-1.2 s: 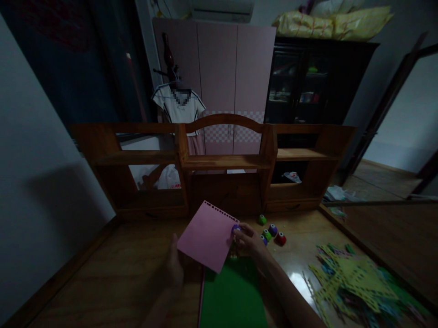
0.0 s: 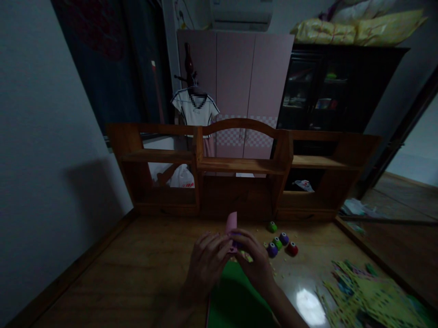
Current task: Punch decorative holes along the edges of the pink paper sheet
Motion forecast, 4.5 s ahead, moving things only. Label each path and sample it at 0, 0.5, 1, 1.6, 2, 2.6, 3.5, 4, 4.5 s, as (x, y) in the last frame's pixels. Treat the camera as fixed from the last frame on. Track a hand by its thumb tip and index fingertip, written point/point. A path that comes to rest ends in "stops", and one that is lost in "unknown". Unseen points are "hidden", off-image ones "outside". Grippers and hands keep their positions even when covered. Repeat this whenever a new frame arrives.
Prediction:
pink paper sheet: (231, 226) (233, 229) (232, 233) (227, 246) (223, 255) (229, 263) (239, 283) (239, 286) (239, 295)
purple craft punch: (234, 242) (232, 245) (231, 248) (233, 243) (239, 237) (267, 222) (275, 234) (278, 235) (259, 242)
left hand: (224, 256)/(232, 244) (220, 256)/(228, 247) (220, 256)/(229, 248) (223, 254)/(224, 240) (223, 249)/(228, 237) (215, 236)/(219, 237) (231, 259)/(233, 260) (230, 257)/(231, 264) (238, 266)/(237, 265)
right hand: (237, 251)/(232, 239) (234, 253)/(234, 232) (234, 256)/(231, 238) (233, 254)/(232, 236) (235, 248)/(238, 232) (270, 220)/(266, 217) (279, 226)/(272, 241) (278, 228)/(273, 238) (263, 244)/(258, 235)

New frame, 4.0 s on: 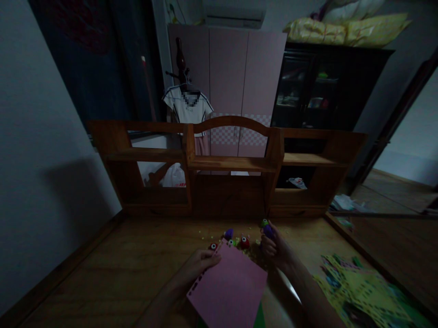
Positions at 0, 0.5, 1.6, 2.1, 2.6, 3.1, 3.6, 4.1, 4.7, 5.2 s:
pink paper sheet: (229, 285) (229, 294) (238, 267) (236, 268) (235, 268) (236, 268) (236, 258) stops
purple craft punch: (269, 232) (250, 240) (257, 234) (255, 232) (255, 232) (254, 233) (256, 234) stops
left hand: (220, 256)/(221, 263) (228, 265)/(228, 264) (250, 226)/(245, 235) (250, 228)/(246, 236) (250, 229)/(246, 235) (251, 228)/(246, 235) (252, 224)/(248, 231) (254, 223)/(252, 229) stops
right hand: (269, 225)/(264, 235) (253, 241)/(249, 233) (260, 231)/(257, 236) (260, 231)/(255, 233) (260, 230)/(255, 232) (257, 233)/(254, 234) (257, 235)/(255, 239) (256, 238)/(254, 236) (255, 239)/(254, 237) (254, 240)/(252, 233)

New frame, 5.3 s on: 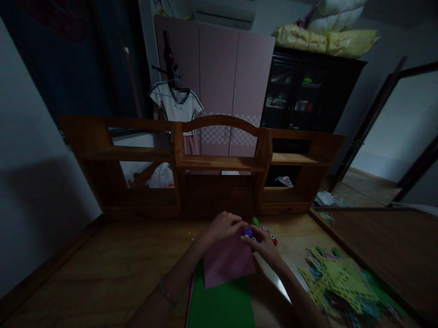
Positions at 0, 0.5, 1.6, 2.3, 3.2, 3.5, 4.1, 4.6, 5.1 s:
pink paper sheet: (228, 257) (228, 256) (226, 255) (225, 264) (221, 256) (220, 259) (222, 259) (222, 265) (223, 269)
left hand: (246, 224)/(244, 230) (246, 223)/(243, 230) (240, 233)/(238, 233) (238, 237)/(235, 239) (242, 254)/(249, 226) (246, 253)/(254, 234) (243, 247)/(251, 234) (238, 245)/(229, 240) (240, 244)/(231, 240)

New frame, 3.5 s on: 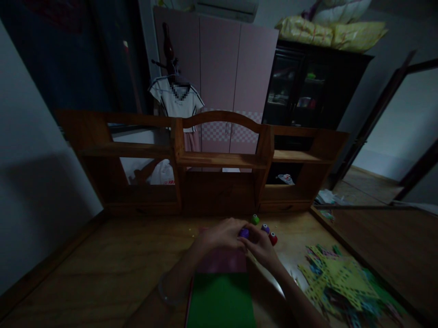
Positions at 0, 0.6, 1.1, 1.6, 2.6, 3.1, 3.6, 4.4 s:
pink paper sheet: (221, 255) (222, 256) (223, 261) (223, 266) (227, 258) (224, 256) (225, 256) (228, 261)
purple craft punch: (244, 234) (245, 233) (243, 234) (243, 233) (245, 228) (247, 229) (258, 235) (257, 233)
left hand: (247, 250)/(255, 232) (244, 244)/(252, 232) (238, 242)/(229, 237) (241, 241)/(232, 237) (240, 235)/(233, 236) (234, 231)/(230, 233) (233, 231)/(229, 233) (239, 234)/(234, 236)
right hand: (241, 239)/(240, 229) (242, 238)/(241, 229) (242, 240)/(239, 235) (242, 240)/(240, 231) (244, 234)/(242, 229) (247, 231)/(244, 224) (256, 226)/(249, 226) (246, 230)/(246, 235)

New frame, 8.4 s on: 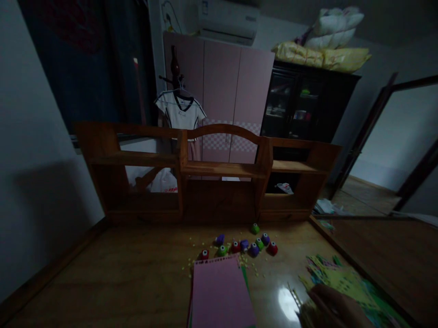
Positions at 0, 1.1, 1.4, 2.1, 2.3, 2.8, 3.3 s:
pink paper sheet: (221, 294) (221, 294) (221, 295) (220, 298) (219, 294) (209, 296) (211, 298)

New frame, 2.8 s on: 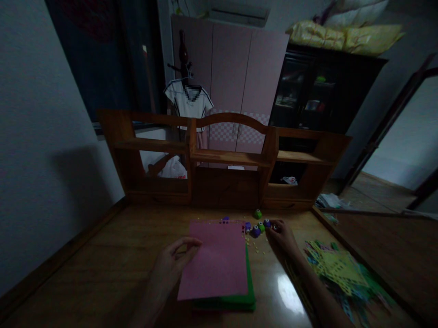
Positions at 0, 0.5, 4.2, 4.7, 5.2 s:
right hand: (269, 228)/(268, 223) (269, 228)/(268, 223) (255, 230)/(256, 228) (250, 234)/(247, 224) unknown

